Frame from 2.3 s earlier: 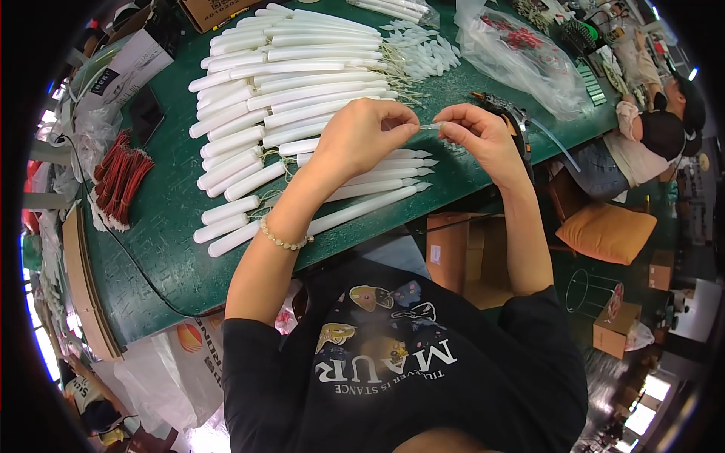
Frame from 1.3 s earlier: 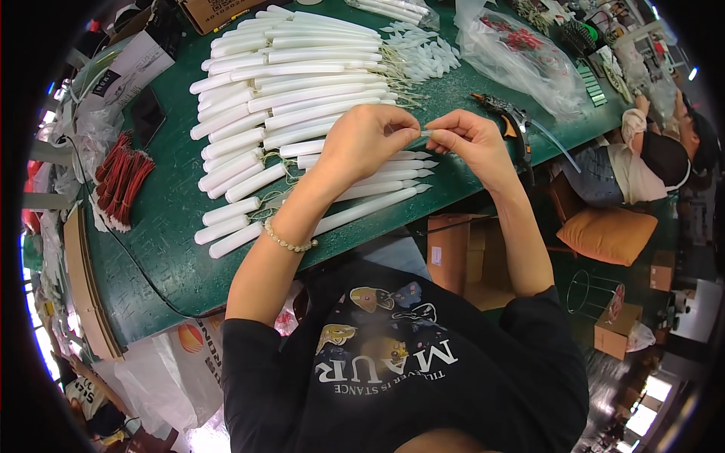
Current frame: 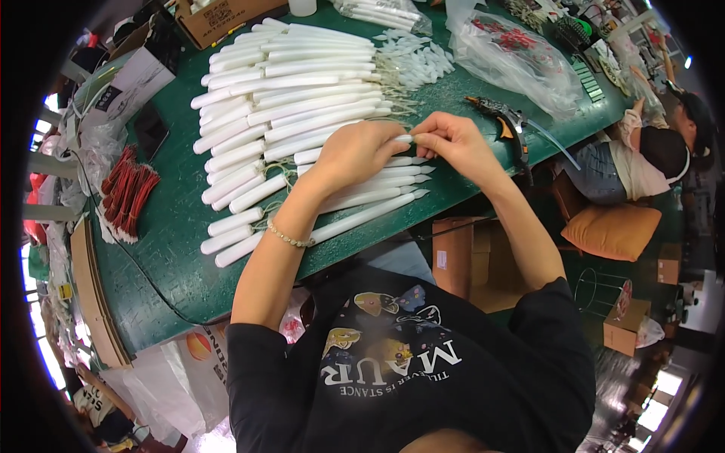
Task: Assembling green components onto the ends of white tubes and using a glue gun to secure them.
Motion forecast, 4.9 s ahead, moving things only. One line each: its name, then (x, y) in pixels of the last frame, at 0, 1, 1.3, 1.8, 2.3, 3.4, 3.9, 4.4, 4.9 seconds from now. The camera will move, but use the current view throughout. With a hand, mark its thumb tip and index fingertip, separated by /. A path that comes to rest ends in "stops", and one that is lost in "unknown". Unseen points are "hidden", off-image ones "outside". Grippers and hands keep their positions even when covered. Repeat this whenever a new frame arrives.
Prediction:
black and orange hot glue gun: (504, 119) (504, 119) (504, 119) (501, 113) (482, 108) (461, 144) stops
white candle tube: (357, 151) (365, 158) (388, 152) stops
left hand: (402, 147)/(398, 143) (384, 152)/(384, 140) (345, 136)/(348, 134) (373, 133)/(368, 131) (395, 132)/(392, 131) (391, 126)/(384, 124) stops
right hand: (418, 138)/(413, 136) (418, 141)/(421, 136) (510, 128)/(523, 128) (507, 136)/(517, 134) (477, 136)/(473, 112) (448, 152)/(449, 145) (450, 153)/(451, 149) stops

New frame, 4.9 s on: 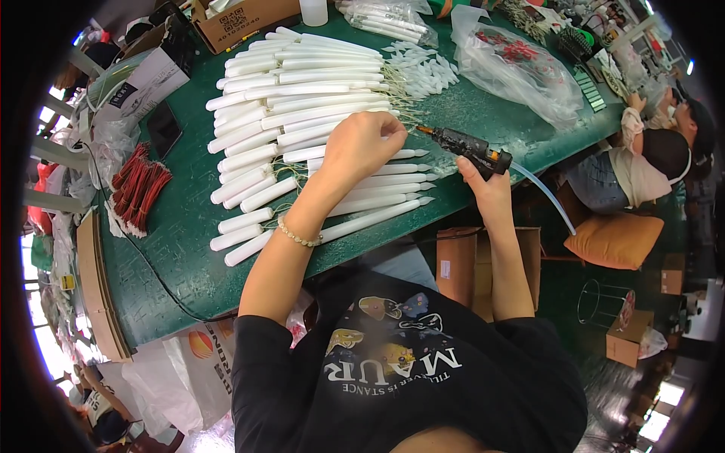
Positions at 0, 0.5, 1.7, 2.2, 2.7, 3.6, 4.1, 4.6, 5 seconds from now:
black and orange hot glue gun: (470, 149) (511, 124) stops
white candle tube: (331, 149) (329, 151) (326, 155) (325, 153) (325, 154) (325, 154) (325, 152) (331, 149) (346, 146)
translucent flame-shaped tip: hidden hidden hidden (443, 101) (424, 138) (414, 143) (411, 140) stops
left hand: (402, 134)/(396, 132) (400, 136)/(395, 135) (398, 143)/(393, 141) (396, 141)/(391, 139) (398, 144)/(396, 143) (398, 144)/(394, 140) (396, 143)/(392, 140) (387, 147)/(387, 135) (395, 148)/(392, 132)
right hand: (459, 158)/(461, 159) (512, 120)/(502, 139) (453, 97)/(446, 88) (449, 105)/(450, 100) (430, 140)/(423, 132) (421, 145)/(414, 137) (420, 140)/(413, 133) (420, 138)/(412, 131) (414, 137)/(408, 131)

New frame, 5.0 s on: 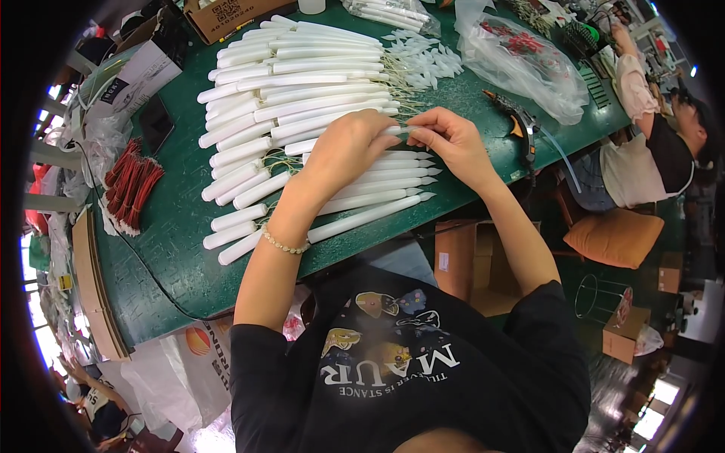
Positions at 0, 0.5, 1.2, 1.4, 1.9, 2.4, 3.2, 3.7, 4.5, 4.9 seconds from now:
black and orange hot glue gun: (518, 118) (518, 118) (518, 118) (518, 118) (518, 118) (518, 118) (516, 113) (517, 118) (447, 94) (441, 90)
white candle tube: (344, 138) (353, 136) (349, 141) (349, 142) (346, 142) (348, 147) (397, 148) stops
white candle tube: hidden hidden hidden (317, 143) (317, 143) (317, 143) (320, 131) (333, 126) (337, 144) (336, 143)
translucent flame-shaped tip: (410, 130) (408, 132) (399, 136) (407, 133) (404, 128) (408, 133) (409, 145) stops
left hand: (396, 140)/(394, 123) (396, 139)/(391, 130) (392, 141)/(388, 136) (396, 139)/(390, 134) (394, 135)/(387, 131) (397, 139)/(392, 131) (366, 119)/(362, 117) (367, 120)/(365, 120) (403, 128)/(400, 122) (405, 135)/(403, 129)
right hand: (417, 129)/(410, 123) (414, 131)/(409, 128) (409, 140)/(408, 133) (414, 137)/(412, 131) (409, 132)/(407, 127) (410, 136)/(417, 132) (517, 131)/(540, 130) (523, 142)/(529, 143) (429, 127)/(428, 121) (424, 122)/(424, 117)

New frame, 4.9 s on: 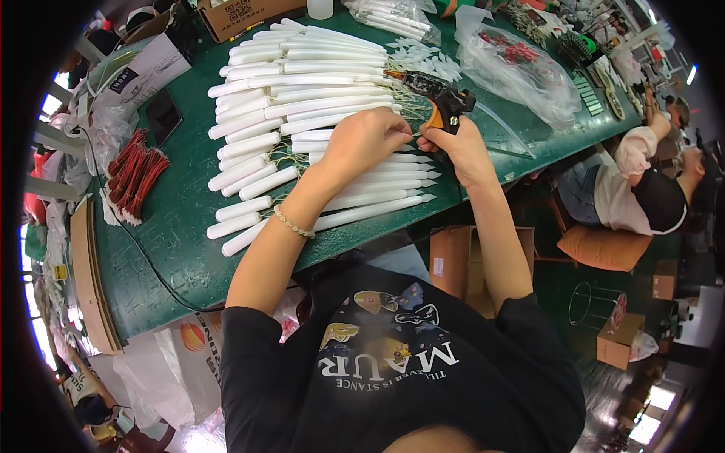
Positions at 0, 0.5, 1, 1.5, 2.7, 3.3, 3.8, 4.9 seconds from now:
black and orange hot glue gun: (439, 95) (493, 117) (488, 140) (466, 147) (466, 149) (503, 121) stops
translucent flame-shaped tip: hidden hidden hidden hidden hidden hidden (434, 85) (422, 131)
right hand: (423, 126)/(423, 121) (473, 146)/(474, 122) (473, 162)/(473, 152) (453, 159)/(454, 159) (454, 161)/(457, 159) (506, 124)/(514, 145) (434, 89)/(439, 85) (433, 128)/(429, 123)

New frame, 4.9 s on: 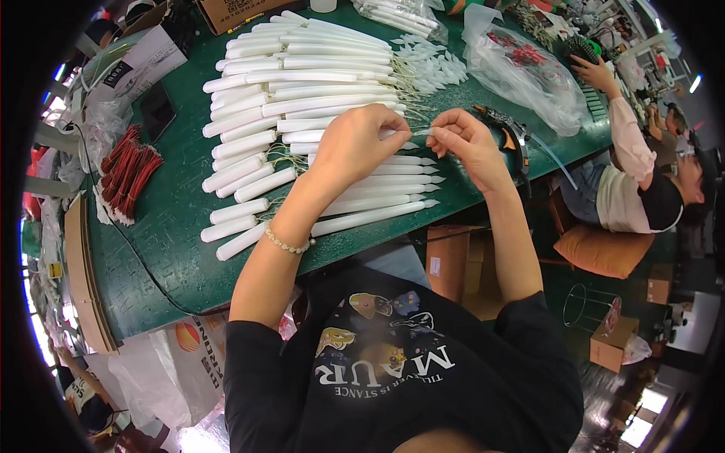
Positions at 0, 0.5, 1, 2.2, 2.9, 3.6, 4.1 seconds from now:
white candle tube: (338, 146) (337, 146) (337, 145) (349, 139) (349, 140) (357, 138) (393, 140)
white candle tube: hidden hidden hidden (317, 133) (317, 133) (317, 133) (336, 127)
translucent flame-shaped tip: (426, 133) (421, 134) (417, 133) (411, 130) (414, 126) (407, 132) (412, 140)
left hand: (403, 134)/(396, 131) (403, 134)/(399, 129) (404, 134)/(401, 128) (397, 134)/(395, 123) (400, 132)/(397, 123) (376, 132)/(373, 125) (374, 123)/(378, 120)
right hand: (438, 129)/(434, 124) (433, 132)/(430, 129) (427, 131)/(422, 130) (418, 127)/(414, 126) (412, 126)/(423, 127) (474, 117)/(482, 118) (512, 149)/(522, 144)

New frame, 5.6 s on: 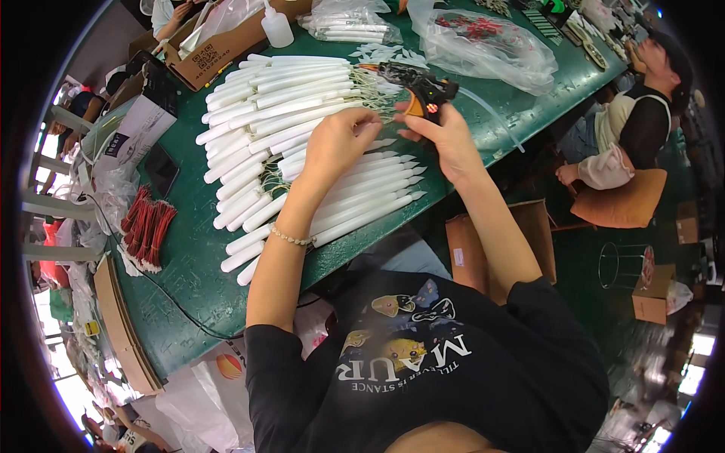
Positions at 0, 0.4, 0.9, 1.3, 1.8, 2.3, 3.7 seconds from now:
black and orange hot glue gun: (419, 86) (447, 122) (432, 130) (432, 130) (434, 129) (443, 123) (477, 100)
white candle tube: (312, 145) (301, 154) (300, 154) (298, 155) (298, 156) (298, 156) (290, 154)
right hand: (410, 115)/(411, 99) (441, 140)/(439, 142) (424, 141)/(425, 137) (425, 140)/(428, 142) (427, 139)/(430, 145) (438, 130)/(443, 138) (401, 117)/(400, 111)

